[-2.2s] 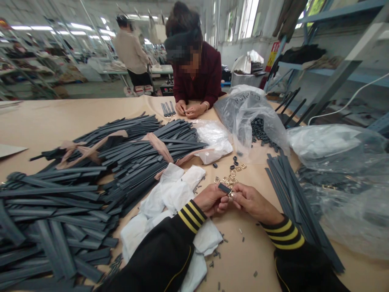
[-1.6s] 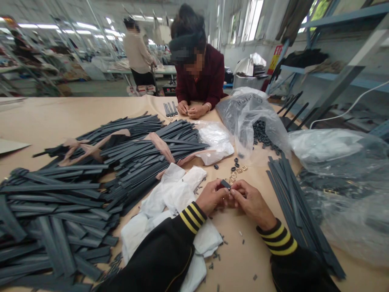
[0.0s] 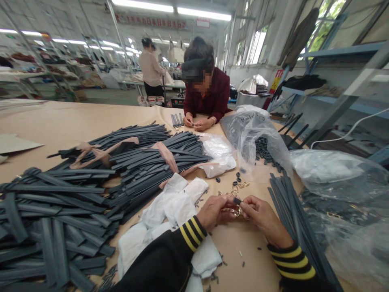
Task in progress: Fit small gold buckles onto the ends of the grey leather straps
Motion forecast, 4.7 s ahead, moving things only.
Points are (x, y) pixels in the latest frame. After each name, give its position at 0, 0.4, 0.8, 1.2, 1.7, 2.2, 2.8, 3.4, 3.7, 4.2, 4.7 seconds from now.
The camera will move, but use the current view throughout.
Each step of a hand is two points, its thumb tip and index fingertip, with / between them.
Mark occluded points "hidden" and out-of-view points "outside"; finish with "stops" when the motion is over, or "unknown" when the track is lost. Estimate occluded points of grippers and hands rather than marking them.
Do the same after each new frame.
grey leather strap: (238, 202) (234, 216) (234, 214) (231, 209) (232, 218) (235, 209) (235, 210) (259, 204) (258, 207) (256, 203) (252, 200)
small gold buckle: (238, 212) hidden hidden hidden hidden hidden hidden hidden hidden (231, 210) (230, 210)
left hand: (233, 200)/(240, 205) (238, 211)/(235, 210) (236, 206)/(231, 211) (232, 198)/(226, 203) (238, 211)/(235, 222) (227, 204)/(227, 208) (227, 204)/(226, 209) (228, 200)/(227, 207) stops
right hand: (239, 204)/(243, 210) (235, 213)/(239, 219) (237, 214)/(237, 223) (233, 212)/(233, 223) (233, 217)/(236, 230) (219, 180)/(221, 183) (222, 181)/(221, 181) (235, 203)/(234, 208) (237, 203)/(235, 210) (239, 204)/(235, 203) (236, 203)/(236, 205)

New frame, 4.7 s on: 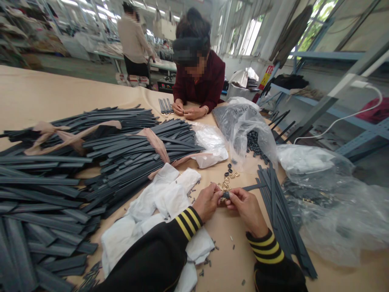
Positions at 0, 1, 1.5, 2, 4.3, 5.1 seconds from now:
grey leather strap: (243, 190) (243, 191) (237, 202) (230, 205) (231, 209) (226, 207)
left hand: (222, 191)/(220, 196) (225, 191)/(224, 200) (225, 193)/(222, 203) (227, 198)/(224, 203) (232, 204)/(230, 207) (236, 212)/(232, 209)
right hand: (228, 193)/(228, 195) (230, 197)/(226, 193) (238, 206)/(244, 213) (229, 208)/(234, 220) (231, 209)/(237, 220) (235, 206)/(239, 217)

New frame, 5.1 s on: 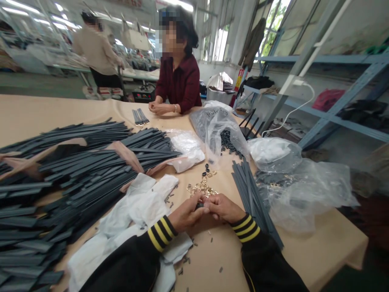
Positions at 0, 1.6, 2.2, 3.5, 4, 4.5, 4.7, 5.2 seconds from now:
grey leather strap: (200, 205) (202, 195) (205, 200) (209, 203) (210, 205) (215, 209) stops
left hand: (208, 207)/(206, 206) (199, 188)/(197, 192) (198, 186)/(197, 193) (191, 185)/(192, 184) (195, 187)/(195, 192) (200, 191)/(201, 194) (201, 192)/(200, 198) (196, 189)/(194, 193)
right hand: (207, 203)/(213, 212) (204, 199)/(207, 209) (203, 198)/(202, 201) (205, 196)/(203, 198) (203, 197)/(201, 199) (205, 196)/(205, 205) stops

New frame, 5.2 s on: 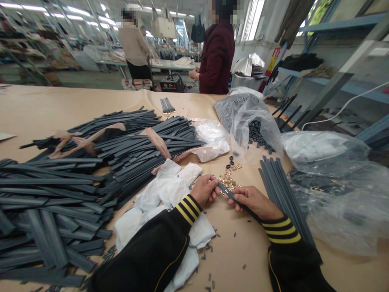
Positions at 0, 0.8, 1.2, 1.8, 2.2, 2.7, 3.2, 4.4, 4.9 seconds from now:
grey leather strap: (237, 202) (243, 204) (240, 197) (248, 205) (249, 208) (224, 189) (225, 192) (236, 180) (228, 187)
left hand: (220, 180)/(218, 184) (216, 177)/(214, 180) (222, 181)/(218, 180) (219, 179)/(216, 177) (218, 179)/(215, 177) (220, 179)/(217, 178) (225, 181)/(220, 190) (228, 186)/(225, 187) (226, 185)/(223, 185)
right hand: (232, 195)/(228, 199) (242, 187)/(237, 194) (239, 189)/(235, 197) (251, 183)/(245, 189) (260, 177)/(254, 181) (224, 195)/(223, 184) (227, 192)/(227, 202) (233, 183)/(231, 189) (230, 186)/(228, 197)

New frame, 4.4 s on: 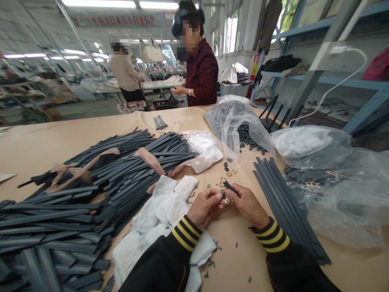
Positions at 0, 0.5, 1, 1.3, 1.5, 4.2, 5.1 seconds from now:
grey leather strap: (230, 187) (223, 196) (222, 199) (216, 193) (217, 192) (223, 199) (227, 197)
small gold buckle: (226, 199) (221, 201) (223, 203) (221, 202) (221, 202) (219, 207) (226, 204)
left hand: (222, 195)/(220, 197) (221, 195)/(219, 195) (222, 195)/(219, 193) (222, 195)/(221, 200) (217, 190)/(217, 194) (208, 189)/(210, 201) (218, 189)/(217, 198)
right hand: (227, 191)/(227, 197) (224, 195)/(224, 207) (223, 193)/(224, 201) (221, 196)/(221, 202) (225, 195)/(226, 204) unknown

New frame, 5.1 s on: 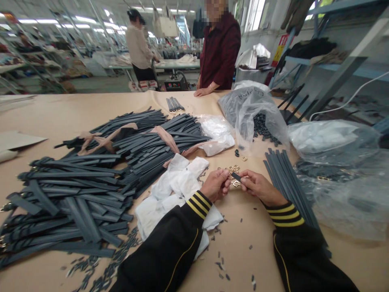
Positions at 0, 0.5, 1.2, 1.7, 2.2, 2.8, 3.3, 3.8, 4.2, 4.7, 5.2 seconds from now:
grey leather strap: (237, 178) (237, 181) (229, 177) (230, 175) (231, 177) (239, 186) (244, 193) (231, 180) (231, 180) (241, 185) (243, 189)
small gold buckle: (236, 184) (234, 182) (233, 182) (232, 182) (235, 179) (243, 190) (251, 200) (237, 187) (236, 185) (241, 183) (238, 185)
left hand: (230, 170)/(227, 178) (234, 175)/(232, 184) (236, 178)/(233, 183) (232, 174)/(231, 176) (232, 180)/(232, 179) (232, 175)/(228, 176) (232, 177)/(228, 177) (235, 179)/(230, 180) (237, 181)/(232, 182) (241, 181)/(240, 183) (240, 185)/(237, 189)
right hand: (241, 179)/(239, 179) (239, 183)/(237, 183) (234, 180)/(234, 180) (236, 179)/(237, 181) (234, 180)/(236, 178) (240, 173)/(238, 177) (254, 198)/(258, 196) (240, 191)/(242, 191) (238, 185)/(241, 189) (243, 185)/(246, 186) (244, 192)/(244, 192)

